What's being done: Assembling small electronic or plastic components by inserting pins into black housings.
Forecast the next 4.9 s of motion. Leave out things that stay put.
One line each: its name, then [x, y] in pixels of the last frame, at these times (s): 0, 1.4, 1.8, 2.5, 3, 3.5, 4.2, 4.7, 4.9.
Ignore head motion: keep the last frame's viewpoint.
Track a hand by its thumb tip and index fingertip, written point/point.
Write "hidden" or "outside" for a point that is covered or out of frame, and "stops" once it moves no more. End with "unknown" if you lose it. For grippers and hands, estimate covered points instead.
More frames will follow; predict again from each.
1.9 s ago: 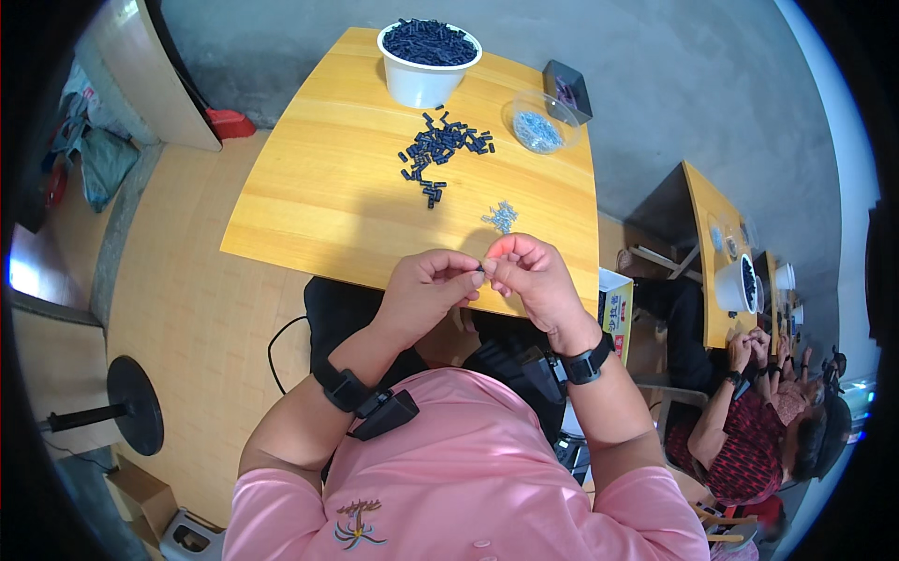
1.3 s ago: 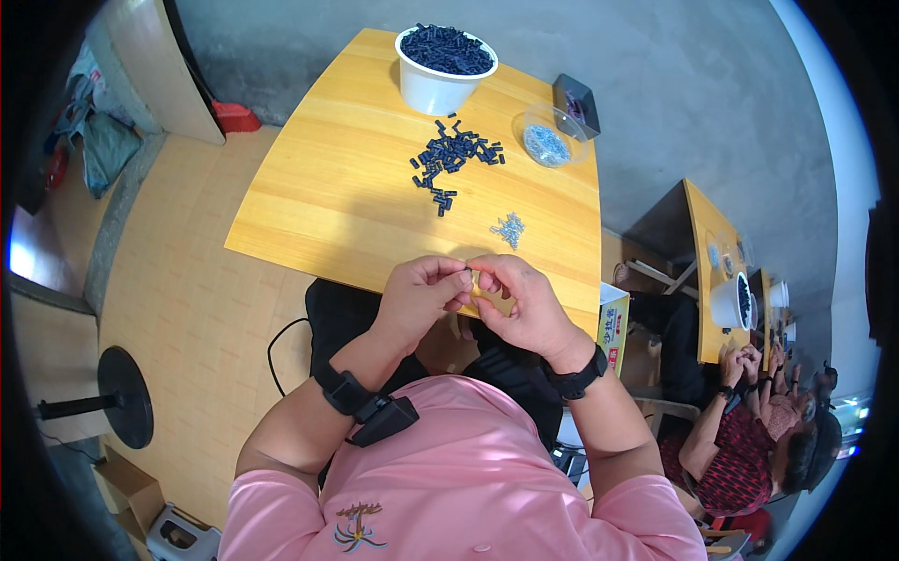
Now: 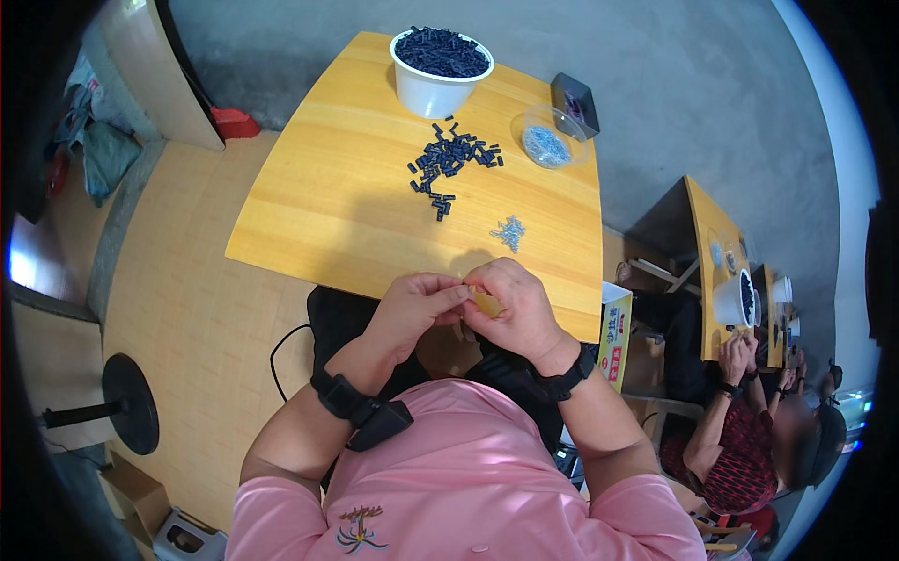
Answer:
small black plastic housing: hidden [415, 245] [415, 243] [416, 243] [413, 243] [439, 258] [486, 288] stops
small silver metal pin: hidden hidden hidden hidden hidden [479, 235] [495, 284] [490, 283] [487, 286]
left hand: [464, 288]/[469, 288] [409, 249]/[416, 245] [410, 247]/[416, 243] [410, 247]/[416, 243] [407, 247]/[415, 244] [434, 263]/[437, 259] [481, 295]/[485, 292] stops
right hand: [474, 302]/[476, 284] [448, 174]/[446, 171] [457, 182]/[456, 182] [466, 193]/[471, 193] [463, 197]/[471, 194] [483, 225]/[478, 218] [503, 279]/[497, 270] [497, 283]/[492, 270] [494, 285]/[490, 274]

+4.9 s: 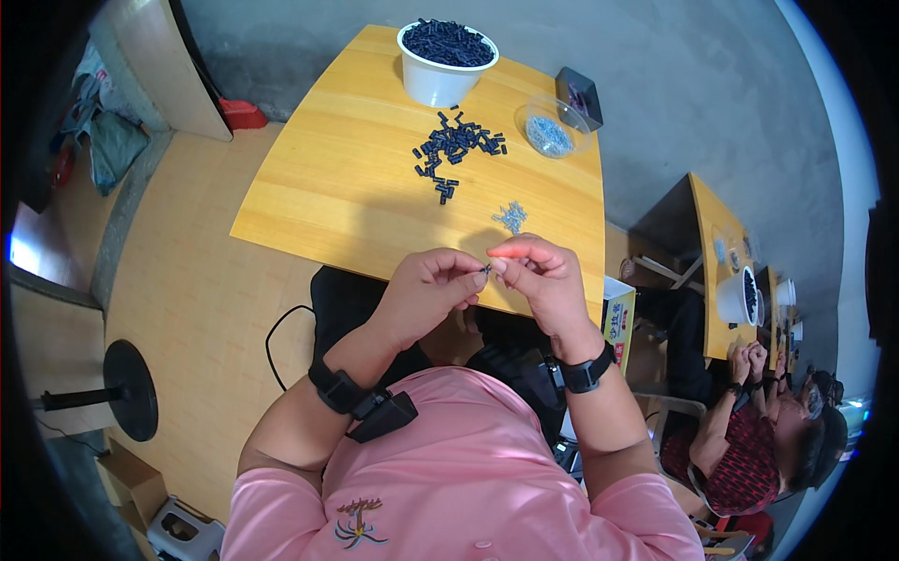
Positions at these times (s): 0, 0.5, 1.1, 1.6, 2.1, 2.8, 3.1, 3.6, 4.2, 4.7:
small black plastic housing: [485, 269] [479, 267] [477, 255] [477, 253] [481, 270] [482, 276] [464, 289] [462, 305] stops
left hand: [484, 276]/[486, 274] [478, 277]/[474, 273] [474, 262]/[472, 257] [476, 264]/[474, 260] [475, 271]/[483, 277] [477, 279]/[487, 285] [457, 289]/[466, 291] [453, 304]/[459, 309] [455, 304]/[461, 302] [459, 304]/[466, 300]
right hand: [496, 266]/[492, 255] [489, 265]/[489, 253] [483, 256]/[485, 240] [486, 259]/[480, 241] [481, 291]/[483, 251] [481, 298]/[481, 263] [467, 307]/[466, 279] [463, 314]/[469, 294] [465, 313]/[472, 297] [465, 315]/[477, 297]

